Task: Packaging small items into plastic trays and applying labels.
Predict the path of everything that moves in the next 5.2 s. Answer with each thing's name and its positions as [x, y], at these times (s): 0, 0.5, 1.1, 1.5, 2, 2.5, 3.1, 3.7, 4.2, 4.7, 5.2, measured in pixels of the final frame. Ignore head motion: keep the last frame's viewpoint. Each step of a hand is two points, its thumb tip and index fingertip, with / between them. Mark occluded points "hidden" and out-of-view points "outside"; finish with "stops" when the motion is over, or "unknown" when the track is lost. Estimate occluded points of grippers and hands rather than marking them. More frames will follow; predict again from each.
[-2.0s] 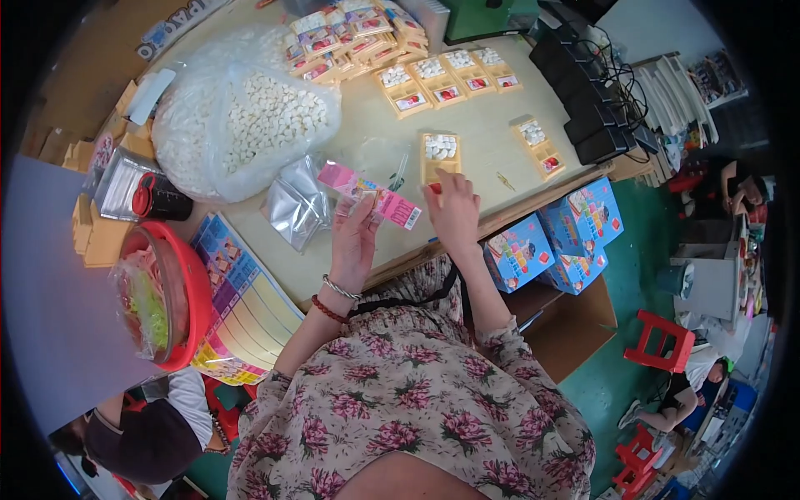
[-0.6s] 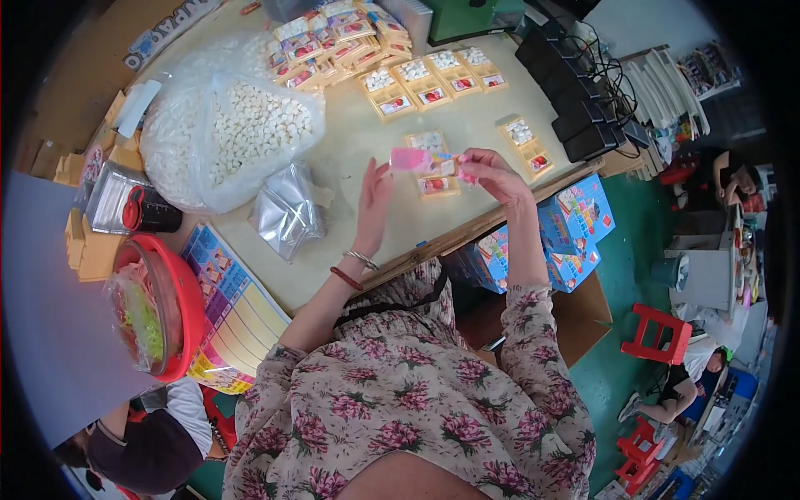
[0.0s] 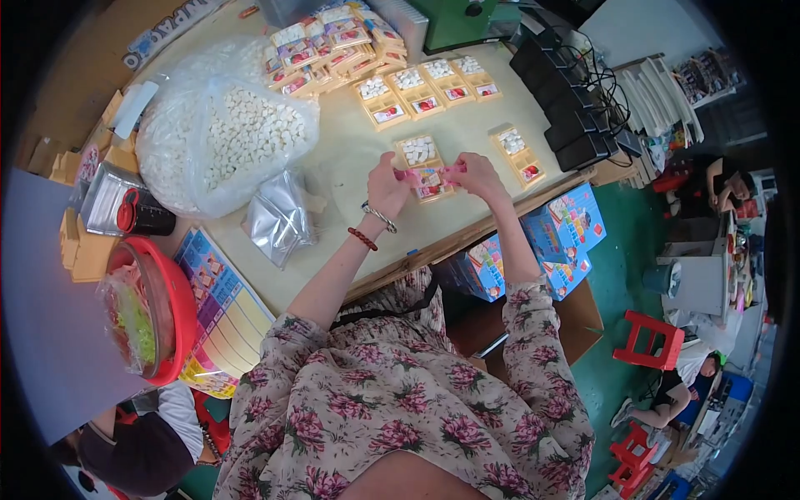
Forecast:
pink label strip: [426, 176] [426, 176] [411, 194] [387, 188] [350, 206] [319, 194] [331, 157] hidden hidden hidden hidden
yellow tray of white candies: [425, 167] [424, 168] [402, 179] [373, 172] [318, 192] [285, 181] [311, 136] [340, 13] [337, 25] stops
yellow tray of white candies: [518, 155] [518, 155] [518, 155] [518, 155] [518, 155] [518, 155] [518, 155] [518, 155] [465, 155] [359, 186] [357, 180]
yellow tray of white candies: [380, 101] [380, 101] [380, 101] [380, 101] [380, 101] [380, 101] [380, 101] [380, 101] [380, 101] [380, 101] [386, 117]
left hand: [412, 180]/[394, 158] [418, 178]/[378, 157] [391, 193]/[373, 152] [332, 187]/[289, 151] [334, 200]/[337, 193] [308, 196]/[309, 192] [321, 149]/[320, 140] [368, 16]/[356, 6] [299, 195]/[306, 185] [329, 241]/[327, 209] [387, 227]/[384, 192]
right hand: [444, 175]/[457, 173] [445, 175]/[451, 164] [430, 193]/[427, 186] [413, 188]/[411, 180] [368, 205]/[367, 192] [346, 202]/[351, 176] [357, 158]/[352, 150] [456, 197]/[471, 180] [461, 170]/[481, 143] [356, 176]/[371, 149] [398, 151]/[394, 124]

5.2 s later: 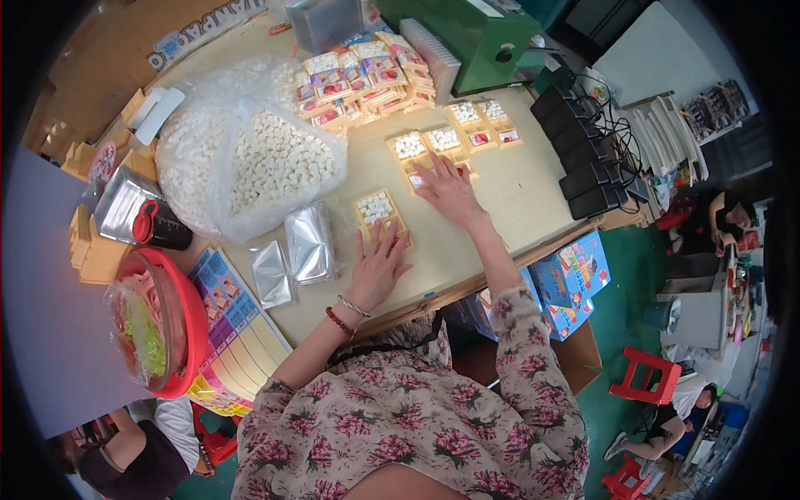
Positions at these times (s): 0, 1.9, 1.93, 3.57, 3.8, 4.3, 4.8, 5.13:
yellow tray of white candies: [381, 220] [365, 235] stops
yellow tray of white candies: [414, 160] [414, 236] stops
yellow tray of white candies: [450, 151] [453, 221] stops
stack of clear plastic lids: [311, 244] [314, 249] [314, 248] [323, 234] [326, 247] [318, 259] [319, 252] [313, 263]
thin stack of clear plastic lids: [271, 275] [271, 275] [271, 275] [271, 275] [271, 275] [291, 266] [292, 287] [310, 259]
left hand: [406, 267]/[407, 234] [313, 255]/[290, 246] [310, 254]/[290, 247] [320, 215]/[293, 213] [321, 239]/[290, 228] [296, 267]/[264, 261] [276, 281]/[283, 282] [297, 253]/[296, 248]
right hand: [421, 193]/[420, 166] [349, 270]/[334, 241] [344, 273]/[327, 245] [326, 244]/[347, 236] [332, 257]/[353, 251] [335, 266]/[339, 255] [310, 293]/[313, 289] [324, 280]/[337, 262]

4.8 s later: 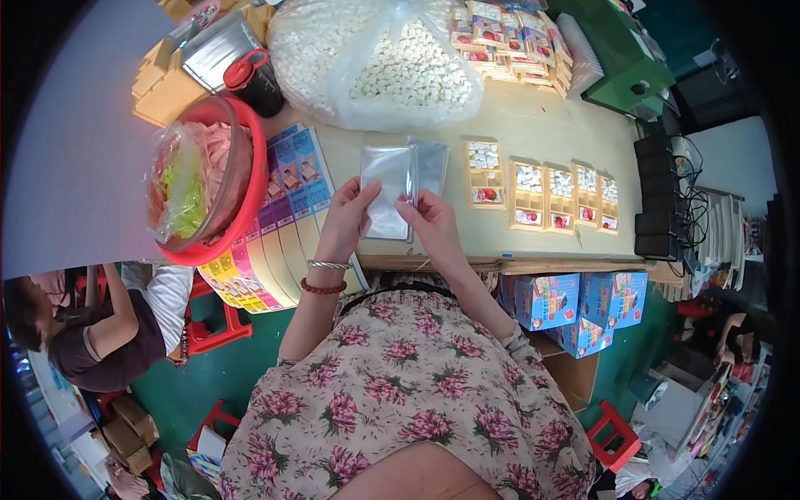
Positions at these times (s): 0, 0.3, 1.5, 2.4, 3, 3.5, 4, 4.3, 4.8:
yellow tray of white candies: [485, 172] [485, 172] [485, 172] [485, 172] [459, 171] [418, 165] stops
yellow tray of white candies: [528, 195] [528, 195] [528, 195] [528, 195] [500, 193] [455, 186] stops
yellow tray of white candies: [560, 199] [560, 199] [560, 199] [559, 200] [497, 201] stops
yellow tray of white candies: [609, 204] [609, 204] [609, 204] [609, 204] [589, 203] [567, 204] stops
stack of clear plastic lids: [429, 169] [418, 177] [364, 182] stops
thin stack of clear plastic lids: [388, 191] [413, 173] hidden hidden hidden hidden hidden hidden hidden
left hand: [371, 179]/[376, 183] [399, 162]/[396, 157] [349, 177]/[328, 156] [399, 221]/[397, 185] [474, 238]/[495, 205] [448, 249]/[470, 212] [402, 234]/[404, 197] [257, 309]/[256, 312] [252, 302]/[255, 300]
right hand: [403, 205]/[405, 202] [420, 198]/[436, 187] [401, 185]/[418, 159] [537, 172]/[562, 158] [577, 213]/[592, 199] [534, 208]/[548, 192] [516, 203]/[523, 184] [376, 230]/[366, 222] [268, 288]/[257, 284]

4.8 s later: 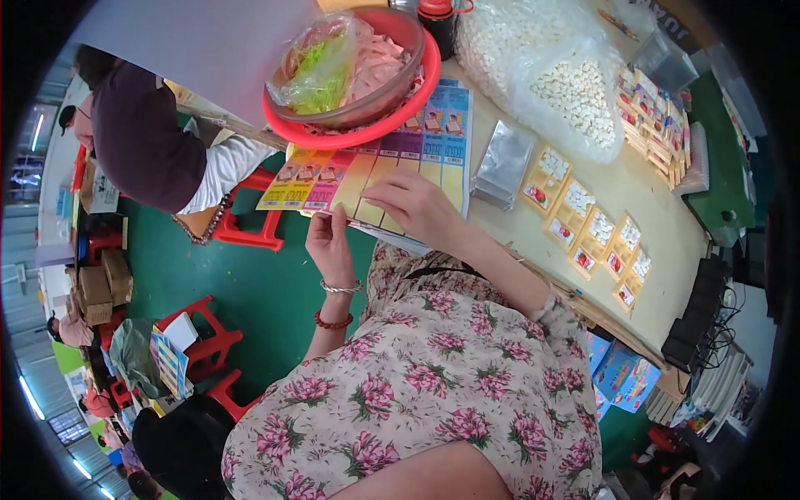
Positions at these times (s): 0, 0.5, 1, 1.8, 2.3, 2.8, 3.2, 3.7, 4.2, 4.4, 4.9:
pink label strip: [329, 180] [322, 169] [404, 159] [517, 156] [514, 158] [511, 153] [508, 157] [519, 160] [523, 161] [523, 164] [519, 171]
left hand: [339, 211]/[341, 211] [343, 192]/[345, 194] [344, 255]/[357, 273] [494, 139]/[496, 128] [497, 141]/[499, 127] [492, 134]/[495, 125] [486, 141]/[487, 128] [496, 151]/[501, 126] [497, 164]/[509, 134] [498, 169]/[512, 135] [502, 160]/[505, 137]
right hand: [380, 204]/[371, 194] [348, 195]/[337, 186] [404, 181]/[397, 170] [531, 178]/[530, 184] [525, 170]/[526, 180] [520, 164]/[522, 168] [520, 173]/[530, 175] [521, 172]/[526, 178] [525, 176]/[528, 178] [522, 188]/[527, 184] [519, 204]/[527, 201]

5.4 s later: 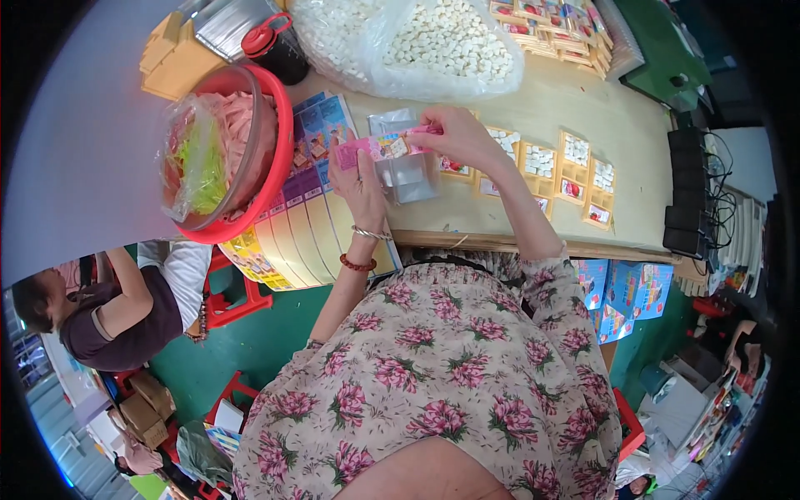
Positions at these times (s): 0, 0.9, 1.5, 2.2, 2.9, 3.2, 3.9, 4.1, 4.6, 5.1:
pink label strip: [388, 146] [490, 224] [550, 195] [550, 199] [496, 194] [498, 191] [441, 169] [402, 182] [400, 164] [401, 166]
clear plastic lid: [410, 172] [452, 181] [457, 173] [464, 157] [389, 135] [389, 135] hidden hidden hidden hidden
left hand: [365, 153]/[351, 132] [434, 222]/[420, 188] [457, 213]/[430, 177] [446, 190]/[425, 171] [409, 170]/[359, 150] [420, 146]/[367, 113] [412, 193]/[373, 132] [390, 192]/[378, 161] [371, 159]/[367, 160] [381, 166]/[367, 163]
right hand: [415, 137]/[430, 139] [533, 237]/[535, 236] [571, 213]/[569, 215] [568, 220]/[565, 222] [527, 208]/[527, 211] [527, 206]/[528, 211] [479, 178]/[481, 182] [436, 173]/[443, 178] [421, 158]/[438, 163] [425, 163]/[441, 166]

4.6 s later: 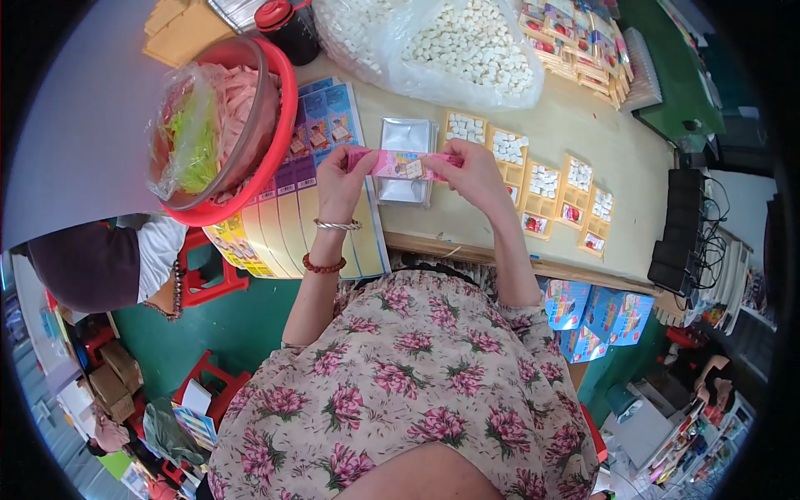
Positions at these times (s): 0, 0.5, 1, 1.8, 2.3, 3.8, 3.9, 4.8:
yellow tray of white candies: [540, 200] [540, 200] [540, 200] [540, 200] [540, 200] [551, 222] [552, 222] [534, 196]
pink label strip: [402, 165] [405, 167] [400, 169] [434, 191] [524, 186] [544, 225] [544, 226] [512, 211]
left hand: [373, 155]/[369, 155] [383, 165]/[368, 159] [386, 166]/[370, 165] [412, 179]/[397, 172] [511, 174]/[499, 139] [537, 226]/[514, 168] [539, 228]/[516, 167] [493, 191]/[487, 162]
right hand: [427, 162]/[442, 169] [429, 168]/[445, 173] [425, 169]/[438, 169] [462, 195]/[468, 197] [540, 190]/[546, 200] [558, 228]/[561, 231] [555, 231]/[558, 233] [522, 220]/[521, 215]

